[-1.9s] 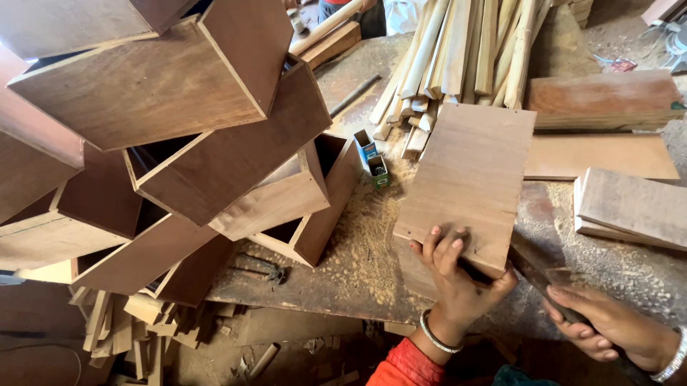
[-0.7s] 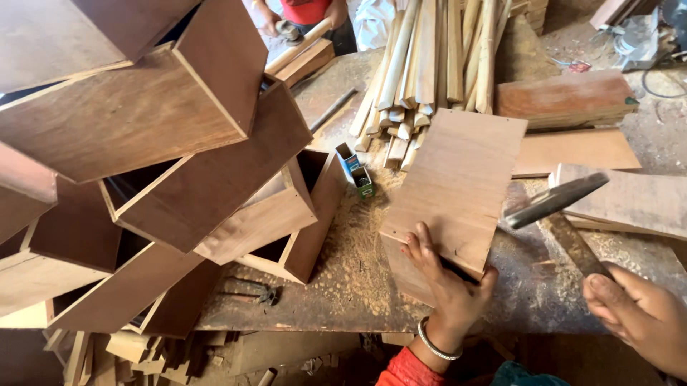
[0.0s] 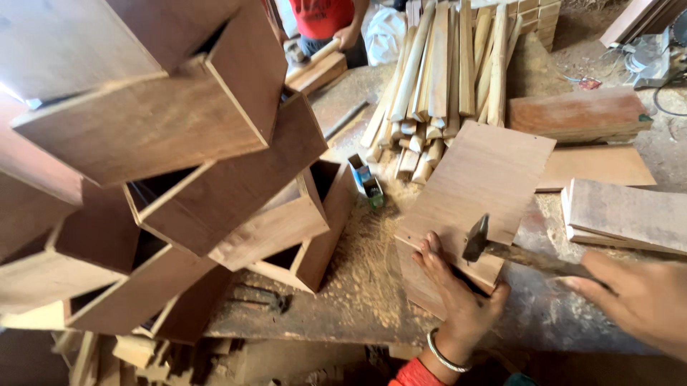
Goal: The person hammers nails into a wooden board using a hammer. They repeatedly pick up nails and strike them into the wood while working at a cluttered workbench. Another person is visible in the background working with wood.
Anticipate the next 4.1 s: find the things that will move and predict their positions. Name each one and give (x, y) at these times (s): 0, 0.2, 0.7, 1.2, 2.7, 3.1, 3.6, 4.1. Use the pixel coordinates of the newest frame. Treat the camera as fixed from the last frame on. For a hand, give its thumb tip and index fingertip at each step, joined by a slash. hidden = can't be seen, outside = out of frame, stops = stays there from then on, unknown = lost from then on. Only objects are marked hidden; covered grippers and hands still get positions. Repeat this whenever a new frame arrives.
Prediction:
wooden box frame: (470, 212) (469, 212) (471, 215) (473, 217) (472, 230) (454, 231) (504, 266) (496, 273)
wooden-handled hammer: (521, 257) (634, 187) (558, 194) (519, 252) (565, 265) (636, 323) (660, 327) (661, 322)
left hand: (505, 281)/(431, 254) (502, 279)/(430, 256) (502, 278)/(430, 256) (506, 284)/(431, 257) (435, 283)/(373, 258) (405, 261)/(405, 277) (473, 306)/(436, 285) (522, 338)/(486, 315)
right hand: (578, 290)/(599, 284) (592, 266)/(601, 265) (587, 273)/(595, 273) (574, 286)/(584, 285) (589, 287)/(604, 298) (611, 338)/(636, 358) (604, 344)/(631, 354) (599, 340)/(625, 342)

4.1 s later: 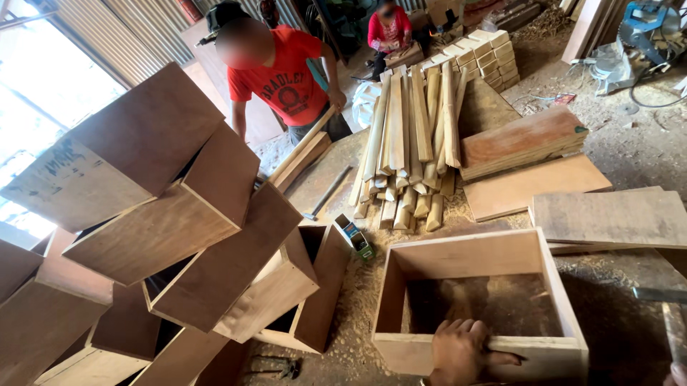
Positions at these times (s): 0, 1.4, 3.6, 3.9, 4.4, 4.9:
wooden box frame: (478, 300) (464, 281) hidden hidden (355, 336) (355, 336)
wooden-handled hammer: (672, 322) (618, 317) hidden hidden hidden (565, 305)
stained plywood sheet: hidden hidden hidden hidden (289, 311) (444, 304)
left hand: (516, 363)/(478, 345) (471, 346)/(452, 337) outside outside outside (354, 360)/(355, 352)
right hand: (617, 354)/(645, 351) (619, 371)/(636, 343) unknown

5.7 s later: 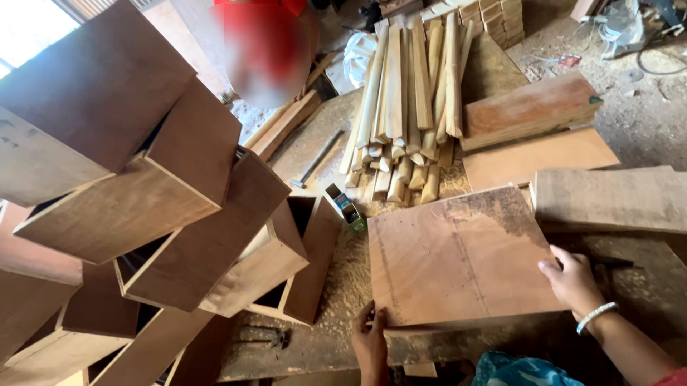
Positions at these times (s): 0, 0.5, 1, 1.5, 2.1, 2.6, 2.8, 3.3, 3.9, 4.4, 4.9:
stained plywood sheet: (462, 257) (460, 259) (458, 262) (456, 265) (468, 270) (465, 269) (464, 268) (462, 267) (462, 265) (467, 265) (470, 271)
left hand: (378, 310)/(372, 305) (375, 308)/(368, 300) (374, 304)/(368, 299) (373, 296)/(370, 291) (386, 303)/(380, 294) (356, 303)/(354, 297) (345, 276)/(342, 271) (352, 209)/(355, 207) (363, 207)/(365, 211) (362, 211)/(364, 215) (356, 207)/(360, 209)
right hand: (541, 263)/(549, 247) (535, 265)/(541, 247) (530, 265)/(539, 244) (520, 272)/(548, 244) (530, 256)/(554, 248) unknown

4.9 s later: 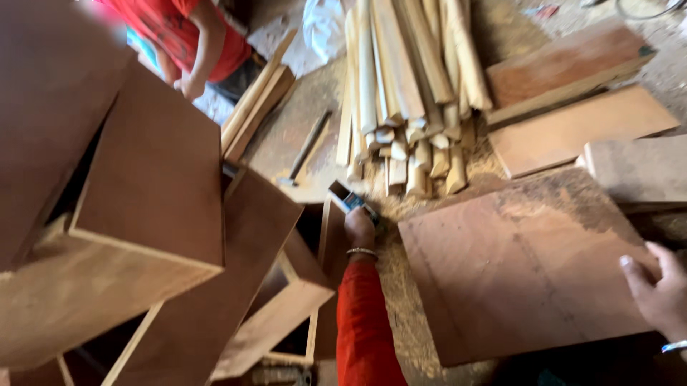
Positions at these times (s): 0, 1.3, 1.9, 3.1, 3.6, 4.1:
wooden-handled hammer: (677, 248) (677, 248) (677, 248) outside outside outside
stained plywood sheet: (526, 266) (514, 264) (518, 258) (537, 247) (537, 247) (544, 239)
handful of small nails: hidden (449, 245) (481, 237) stops
left hand: (363, 207)/(367, 209) (446, 240)/(449, 240) (462, 248)/(464, 247) (489, 270)/(490, 269) (563, 296)/(560, 288) (466, 334)/(466, 334)
right hand: (623, 259)/(648, 250) (618, 256)/(642, 241) (624, 253)/(646, 236) outside outside outside

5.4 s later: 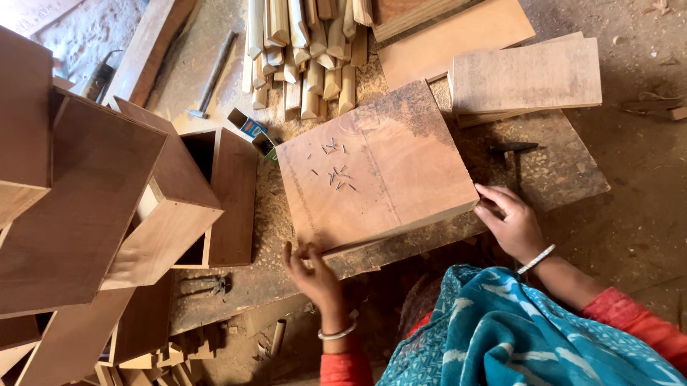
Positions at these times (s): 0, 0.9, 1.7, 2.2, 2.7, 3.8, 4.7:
wooden-handled hammer: (513, 168) (520, 184) (572, 181) (548, 205) (540, 209) (496, 156) (497, 151)
left hand: (314, 244)/(311, 243) (471, 191)/(470, 187) (470, 191)/(466, 188) (470, 192)/(463, 187) (471, 192)/(465, 189) (300, 251)/(295, 243) (302, 254)/(295, 245)
right hand: (480, 209)/(480, 187) (509, 231)/(503, 229) (557, 225)/(558, 219) (555, 233)/(562, 219) (553, 234)/(574, 230) (476, 195)/(480, 190) (477, 194)/(480, 189)

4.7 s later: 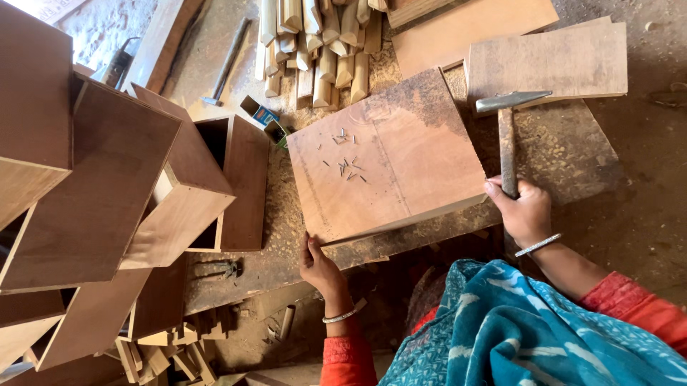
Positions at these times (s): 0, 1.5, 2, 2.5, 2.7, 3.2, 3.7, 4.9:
wooden-handled hammer: (507, 142) (507, 144) (558, 221) (537, 206) (536, 205) (551, 181) (637, 173) (527, 194)
stained plywood sheet: (384, 159) (396, 154) (396, 150) (395, 151) (396, 153) (392, 153) (392, 152) (396, 160)
left hand: (310, 241)/(305, 232) (484, 190)/(477, 168) (486, 189)/(478, 167) (485, 188)/(478, 168) (485, 187)/(480, 170) (485, 187)/(480, 173) stops
right hand: (489, 186)/(492, 181) (506, 190)/(510, 179) (589, 225)/(586, 206) (571, 211)/(565, 196) (573, 210)/(568, 195) (579, 207)/(576, 186) (616, 194)/(620, 174) (572, 213)/(584, 198)

